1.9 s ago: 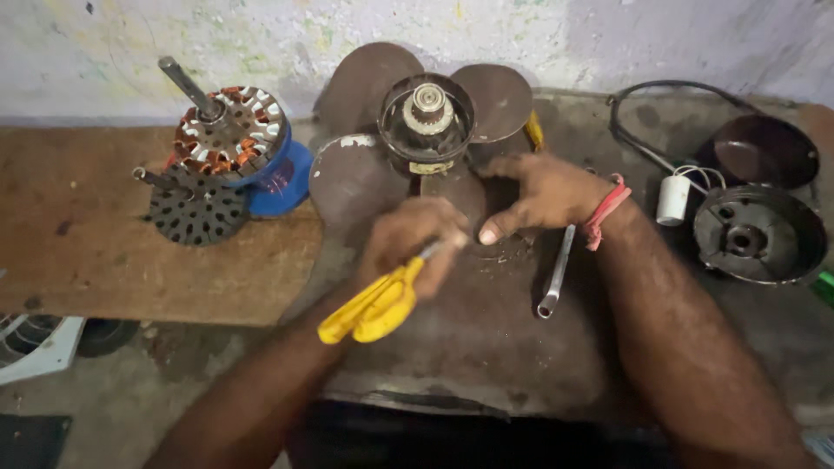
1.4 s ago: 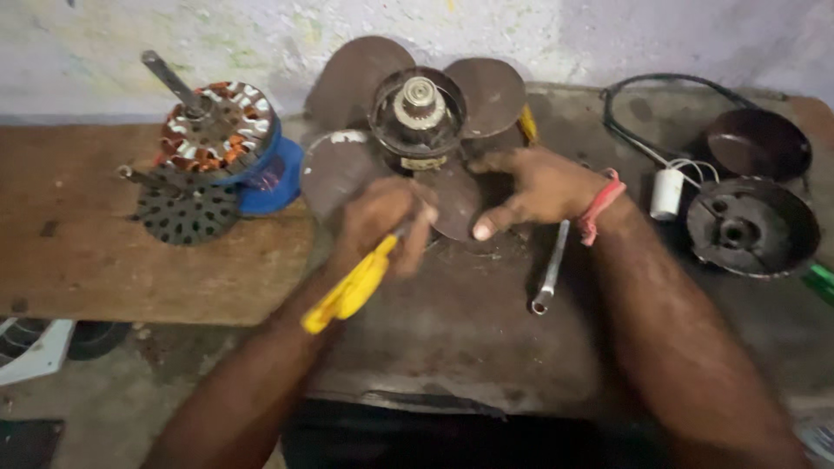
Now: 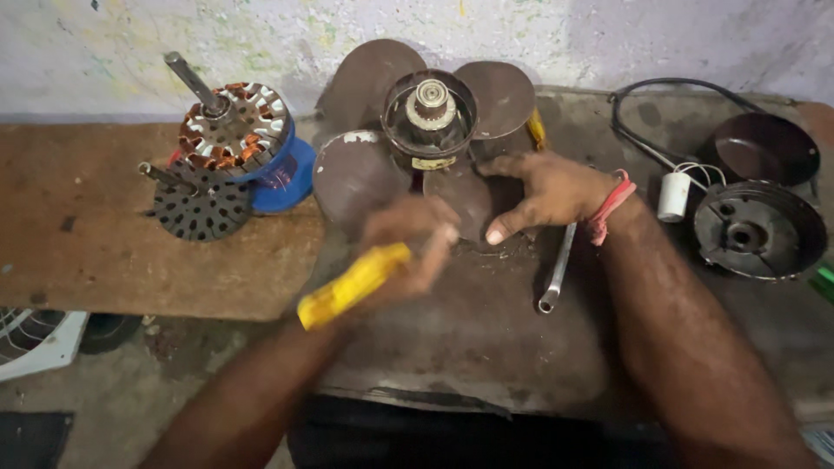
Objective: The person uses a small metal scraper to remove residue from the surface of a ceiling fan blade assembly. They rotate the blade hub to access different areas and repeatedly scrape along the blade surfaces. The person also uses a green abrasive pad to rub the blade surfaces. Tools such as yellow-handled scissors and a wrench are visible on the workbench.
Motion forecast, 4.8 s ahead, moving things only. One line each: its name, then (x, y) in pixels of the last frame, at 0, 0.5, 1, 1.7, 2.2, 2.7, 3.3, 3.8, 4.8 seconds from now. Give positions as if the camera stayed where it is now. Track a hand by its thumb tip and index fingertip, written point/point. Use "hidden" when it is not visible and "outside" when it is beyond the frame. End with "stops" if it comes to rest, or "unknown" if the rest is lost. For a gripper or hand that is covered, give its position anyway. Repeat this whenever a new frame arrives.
yellow-handled scissors: (380, 266) (373, 248) (404, 284) (441, 298) (439, 261) (456, 259) (374, 264) (368, 252) (566, 233)
left hand: (449, 233)/(442, 228) (417, 199)/(418, 188) (460, 246)/(463, 237) (476, 255)/(477, 239) (476, 232)/(483, 218) (477, 227)/(472, 198) (434, 211)/(428, 201) (447, 233)/(436, 219) (547, 179)/(567, 108)
right hand: (495, 244)/(487, 168) (496, 245)/(487, 168) (496, 247)/(487, 168) (502, 252)/(489, 167) (505, 254)/(489, 168) (507, 254)/(489, 166) (503, 252)/(488, 171) (509, 251)/(491, 171) (540, 167)/(519, 115)

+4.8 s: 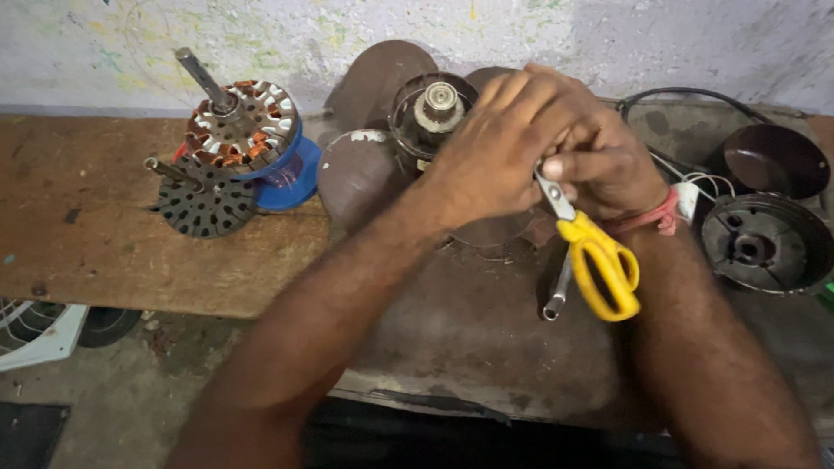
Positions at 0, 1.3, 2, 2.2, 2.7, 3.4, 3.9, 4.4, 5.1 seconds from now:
yellow-handled scissors: (580, 234) (554, 180) (553, 175) (563, 185) (553, 173) (549, 184) (549, 171) (556, 186) (561, 174)
left hand: (560, 180)/(585, 107) (456, 102)/(441, 58) (453, 97)/(437, 55) (453, 100)/(437, 56) (454, 99)/(436, 56) (452, 98)/(434, 59) (455, 98)/(436, 56) (452, 98)/(436, 55) (454, 92)/(431, 51)
right hand: (556, 166)/(535, 114) (480, 206)/(467, 196) (476, 191)/(461, 176) (486, 211)/(473, 198) (477, 192)/(469, 185) (470, 206)/(458, 194) (469, 198)/(462, 187) (475, 213)/(465, 200) (482, 193)/(469, 183)

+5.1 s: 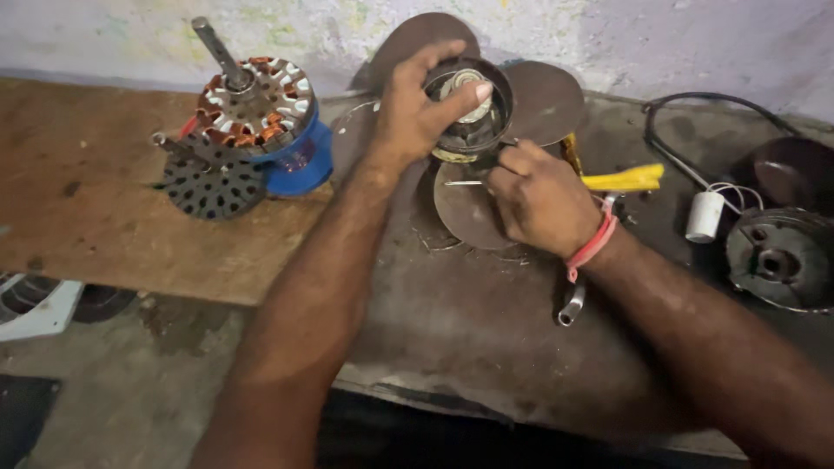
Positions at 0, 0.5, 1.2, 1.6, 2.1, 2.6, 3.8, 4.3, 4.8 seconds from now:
yellow-handled scissors: (586, 184) (582, 193) (590, 212) (595, 208) (590, 196) (590, 194) (581, 212) (582, 221) (586, 200)
left hand: (480, 91)/(457, 47) (455, 213)/(441, 218) (456, 224)/(446, 225) stops
right hand: (501, 199)/(489, 187) (499, 195)/(483, 178) (504, 222)/(498, 217) (504, 222)/(496, 215) (508, 206)/(502, 201) (499, 202)/(497, 198) (486, 209)/(483, 200) (493, 230)/(485, 221) (489, 216)/(481, 205)

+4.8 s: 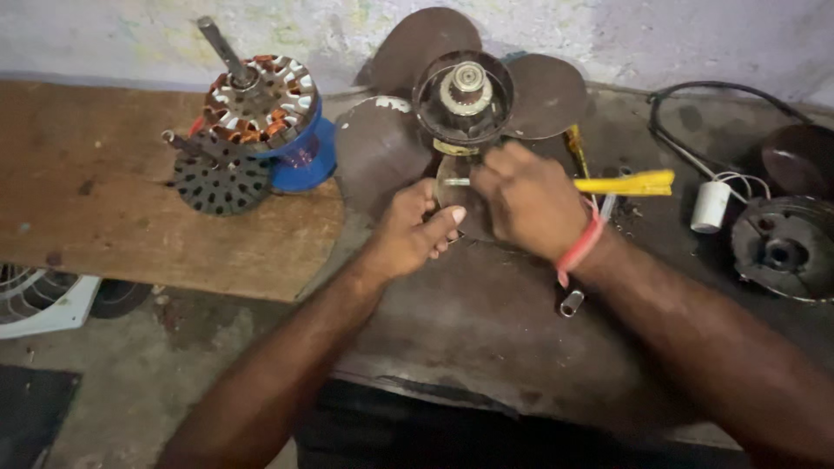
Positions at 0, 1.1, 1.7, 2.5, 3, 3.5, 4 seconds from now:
yellow-handled scissors: (586, 185) (580, 184) (595, 209) (592, 208) (596, 188) (585, 201) (584, 205)
right hand: (491, 203)/(482, 191) (485, 196)/(483, 189) (505, 217)/(493, 211) (502, 221)/(490, 210) (498, 186)/(495, 177) (490, 183)/(488, 171) (491, 180)/(488, 172)

